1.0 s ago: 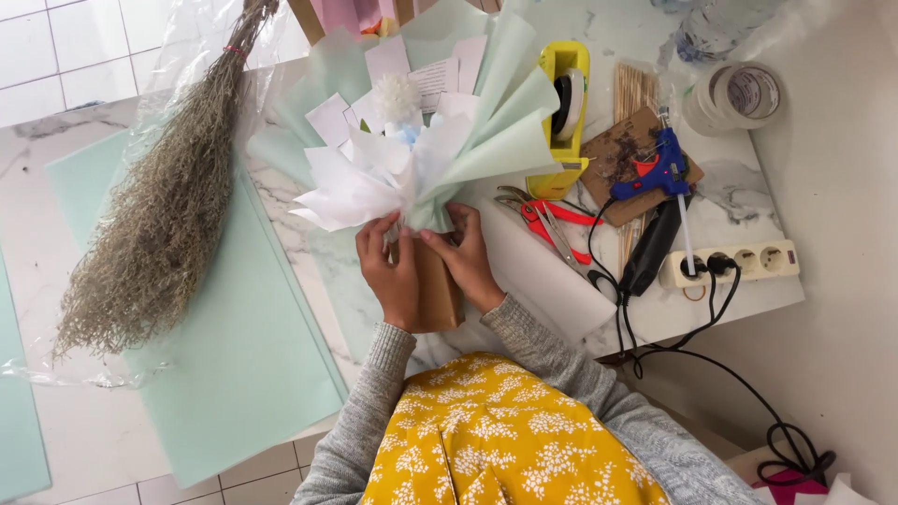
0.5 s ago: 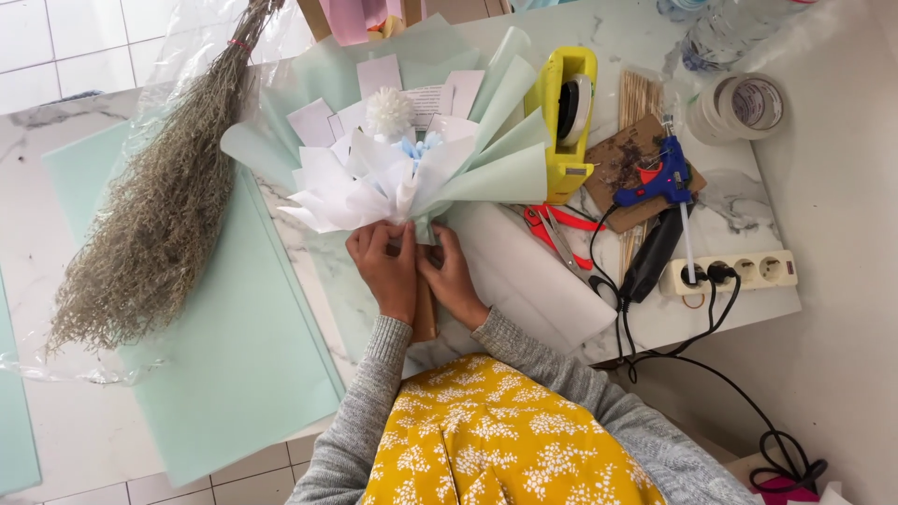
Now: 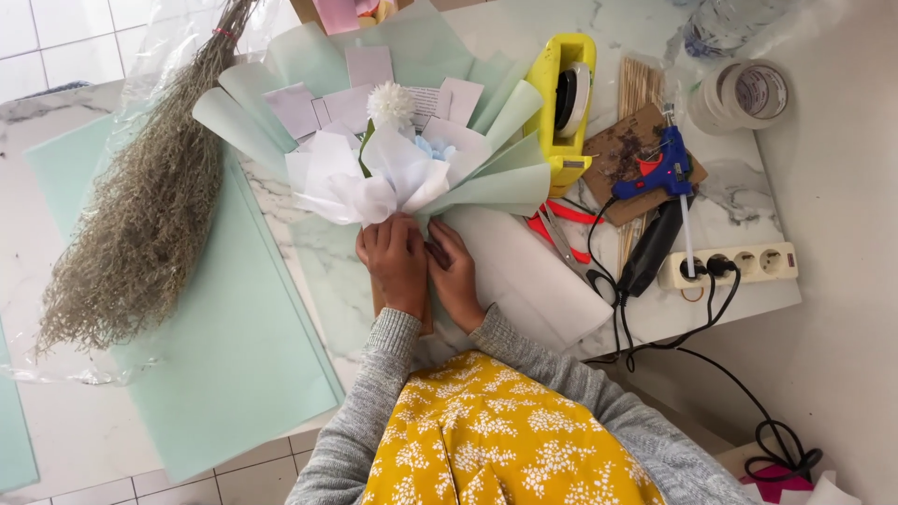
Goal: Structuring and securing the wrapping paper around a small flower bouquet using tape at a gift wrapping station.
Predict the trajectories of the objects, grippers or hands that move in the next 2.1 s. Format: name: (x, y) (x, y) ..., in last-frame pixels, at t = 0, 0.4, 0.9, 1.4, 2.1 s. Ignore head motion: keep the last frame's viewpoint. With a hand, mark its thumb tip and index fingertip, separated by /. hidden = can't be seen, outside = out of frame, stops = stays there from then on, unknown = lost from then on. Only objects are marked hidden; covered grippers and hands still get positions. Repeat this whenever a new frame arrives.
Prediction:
flower bouquet in mint and white wrapping paper: (389, 166) (375, 164) (362, 168) (360, 177) (369, 179)
left hand: (409, 226)/(413, 232) (418, 244)/(417, 230) (384, 260)/(391, 252) (372, 268)/(377, 262) (373, 273)/(378, 266)
right hand: (427, 250)/(430, 221) (445, 218)/(437, 207) (505, 195)/(498, 215) (474, 229)/(462, 224) (606, 152)/(607, 140)

